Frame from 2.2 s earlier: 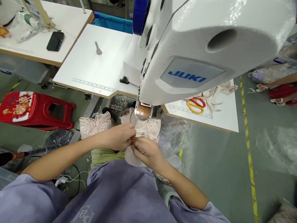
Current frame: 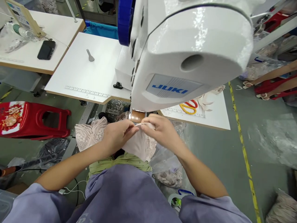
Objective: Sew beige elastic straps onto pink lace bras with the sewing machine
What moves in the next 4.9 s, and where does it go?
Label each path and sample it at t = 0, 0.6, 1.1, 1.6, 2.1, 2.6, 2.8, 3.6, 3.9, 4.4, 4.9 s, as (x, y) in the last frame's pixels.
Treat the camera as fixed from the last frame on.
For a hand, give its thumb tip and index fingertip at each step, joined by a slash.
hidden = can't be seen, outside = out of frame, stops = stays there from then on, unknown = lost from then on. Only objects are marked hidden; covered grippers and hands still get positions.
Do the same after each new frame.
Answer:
pink lace bra: (141, 142) (140, 138) (140, 136) (147, 130) (148, 129) (149, 129) (150, 130) (143, 130) (139, 148) (115, 151) (122, 150)
left hand: (136, 128)/(133, 129) (126, 125)/(135, 121) (127, 123)/(137, 120) (133, 123)/(139, 119) (131, 122)/(134, 124) (130, 123)/(134, 123) (131, 124)/(137, 119) (131, 121)/(128, 120) (132, 134)/(130, 140) (106, 129)/(105, 132) (118, 132)/(117, 137)
right hand: (142, 126)/(142, 129) (143, 120)/(141, 116) (145, 124)/(150, 113) (147, 115)/(147, 119) (146, 113)/(144, 111) (147, 113)/(143, 114) (147, 114)/(146, 114) (148, 119)/(148, 117) (139, 146)/(140, 150) (116, 127)/(115, 125) (123, 141)/(123, 138)

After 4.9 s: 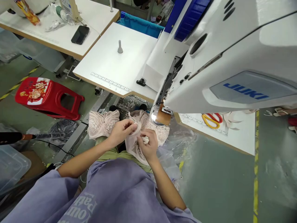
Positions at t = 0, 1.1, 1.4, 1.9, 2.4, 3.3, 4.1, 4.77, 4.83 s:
pink lace bra: (136, 142) (143, 144) (151, 143) (146, 145) (145, 146) (143, 142) (151, 145) (162, 148) (165, 147)
red and yellow scissors: (211, 120) (211, 120) (211, 120) (202, 144) (154, 140) (153, 142) (198, 119) (221, 118) (221, 118)
left hand: (137, 124)/(134, 130) (144, 125)/(141, 133) (143, 124)/(138, 130) (144, 123)/(142, 129) (144, 127)/(145, 132) (147, 124)/(144, 130) (142, 125)/(144, 126) (166, 129)/(157, 138) (166, 127)/(158, 135)
right hand: (138, 135)/(138, 131) (144, 133)/(141, 130) (196, 121)/(192, 114) (198, 146)/(202, 141) (152, 145)/(154, 136) (151, 146)/(153, 137) (197, 121)/(200, 116) (173, 128)/(168, 132) (174, 124)/(172, 126)

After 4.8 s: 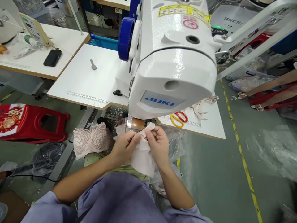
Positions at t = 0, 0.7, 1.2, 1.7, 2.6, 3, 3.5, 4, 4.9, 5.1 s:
pink lace bra: (142, 155) (143, 133) (144, 133) (145, 133) (149, 133) (146, 137) (143, 155) (136, 155) (121, 157) (142, 175)
left hand: (139, 135)/(135, 145) (134, 128)/(136, 125) (135, 128)/(136, 126) (132, 128)/(132, 125) (138, 132)/(139, 129) (134, 131)/(136, 129) (131, 147)/(131, 138) (128, 146)/(128, 149) unknown

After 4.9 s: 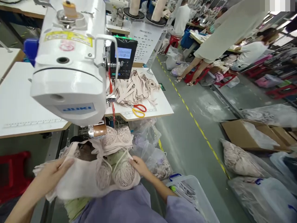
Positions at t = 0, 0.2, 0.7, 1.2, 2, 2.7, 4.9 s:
pink lace bra: (100, 172) (120, 178) (118, 175) (107, 166) (109, 165) (99, 155) (103, 146)
beige elastic strap: hidden hidden hidden (123, 131) (109, 143) (104, 134) hidden
right hand: (126, 160)/(129, 165) (124, 169)/(126, 173) (131, 95)/(134, 95) (125, 137)/(124, 139) (107, 147)/(105, 148) (104, 121)/(107, 122) (101, 115)/(101, 115)

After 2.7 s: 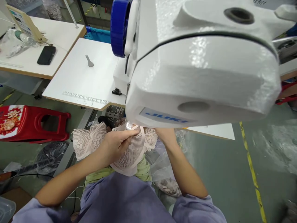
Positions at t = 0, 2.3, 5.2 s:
pink lace bra: (131, 152) (139, 146) (145, 142)
left hand: (129, 139)/(138, 131) (132, 133)/(135, 129) (138, 141)/(142, 128)
right hand: (146, 118)/(148, 119) (145, 109)/(143, 109) unknown

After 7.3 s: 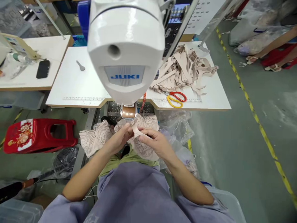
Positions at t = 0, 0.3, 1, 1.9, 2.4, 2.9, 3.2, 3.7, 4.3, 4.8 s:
pink lace bra: (142, 144) (125, 143) (128, 135) (124, 139) (114, 136) (110, 136) (118, 136) (117, 133) (119, 133) (119, 131)
beige elastic strap: (136, 131) (101, 121) hidden hidden (121, 129) (135, 134) (142, 134) (127, 137) (131, 138) (133, 136)
left hand: (131, 123)/(140, 135) (86, 102)/(103, 114) (117, 122)/(118, 123) (127, 142)/(131, 141) (121, 137)/(125, 140) (108, 133)/(110, 134) (111, 128)/(111, 134) (125, 136)/(127, 131) (128, 139)/(128, 141) (127, 136)/(128, 133)
right hand: (139, 137)/(137, 136) (139, 142)/(138, 144) (136, 135)/(134, 135) (135, 130)/(136, 132) (126, 139)/(126, 141) (153, 128)/(156, 127) (155, 130)/(154, 129) (129, 136)/(126, 135) (131, 138)/(130, 142) (135, 134)/(134, 135)

